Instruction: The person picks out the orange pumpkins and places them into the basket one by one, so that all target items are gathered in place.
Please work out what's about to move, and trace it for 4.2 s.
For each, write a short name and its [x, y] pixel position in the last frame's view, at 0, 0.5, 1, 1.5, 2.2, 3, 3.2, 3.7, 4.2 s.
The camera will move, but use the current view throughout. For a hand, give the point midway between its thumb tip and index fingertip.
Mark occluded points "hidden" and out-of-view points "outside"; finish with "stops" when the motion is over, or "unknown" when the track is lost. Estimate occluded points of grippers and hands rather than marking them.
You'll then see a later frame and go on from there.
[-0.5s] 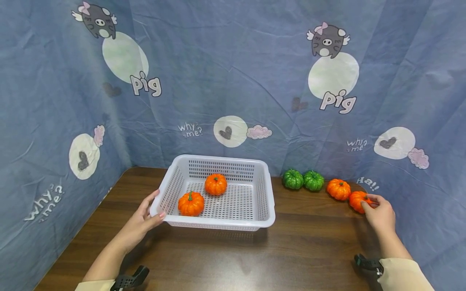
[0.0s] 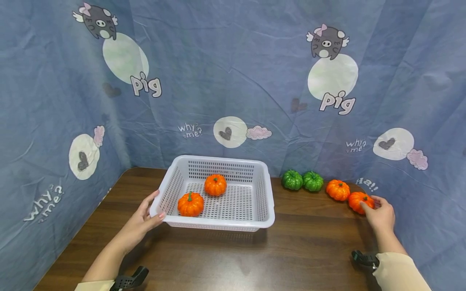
orange toy pumpkin: [360, 202] [361, 203] [361, 203] [362, 203] [359, 204] [350, 206] [346, 206] [335, 205] [324, 203]
right hand: [359, 199] [359, 199] [357, 200] [358, 200] [354, 200] [344, 203] [341, 203] [330, 202] [318, 199]

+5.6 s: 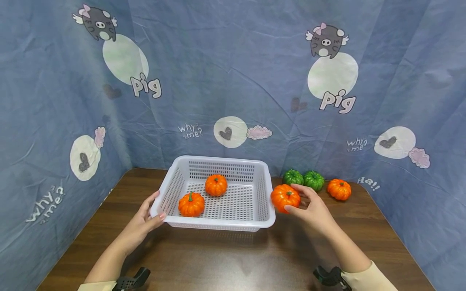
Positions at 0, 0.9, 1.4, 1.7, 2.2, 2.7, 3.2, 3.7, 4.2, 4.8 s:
orange toy pumpkin: [285, 199] [263, 197] [250, 196] [243, 196] [236, 197] [232, 199] [231, 202] [231, 205] stops
right hand: [280, 195] [257, 194] [245, 192] [237, 192] [229, 192] [225, 195] [224, 198] [224, 201] stops

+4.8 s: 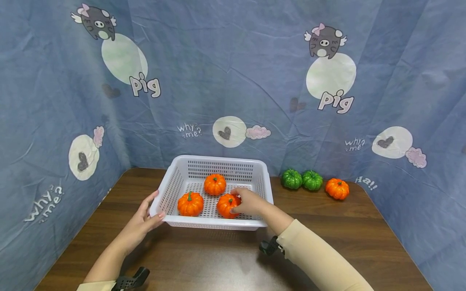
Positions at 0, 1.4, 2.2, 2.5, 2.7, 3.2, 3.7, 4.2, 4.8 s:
right hand: [224, 202] [234, 195] [253, 196] [263, 195] [271, 194] [289, 193] [302, 193] [312, 194] [322, 194]

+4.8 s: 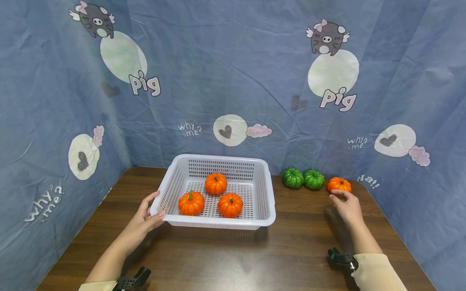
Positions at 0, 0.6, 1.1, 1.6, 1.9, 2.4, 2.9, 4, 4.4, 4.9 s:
orange toy pumpkin: [339, 187] [339, 187] [337, 187] [338, 187] [338, 187] [339, 186] [338, 186] [333, 192] [331, 194] [329, 197]
right hand: [324, 193] [334, 189] [336, 186] [338, 185] [337, 184] [337, 184] [336, 185] [329, 191] [326, 192] [324, 194]

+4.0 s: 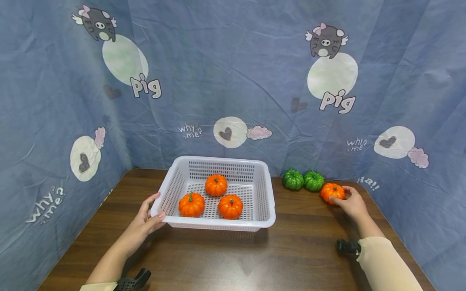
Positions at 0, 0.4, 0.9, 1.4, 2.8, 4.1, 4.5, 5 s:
orange toy pumpkin: [333, 193] [330, 195] [329, 198] [326, 201] [305, 200] [274, 179] [264, 173] [252, 172]
right hand: [328, 192] [326, 194] [324, 196] [321, 198] [300, 195] [270, 175] [260, 169] [247, 167]

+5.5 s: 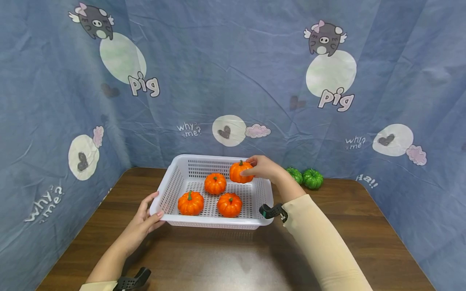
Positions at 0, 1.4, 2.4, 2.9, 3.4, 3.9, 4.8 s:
orange toy pumpkin: [241, 173] [239, 181] [237, 186] stops
right hand: [236, 169] [232, 178] [232, 182] [232, 181] [232, 176] [232, 171] [244, 177]

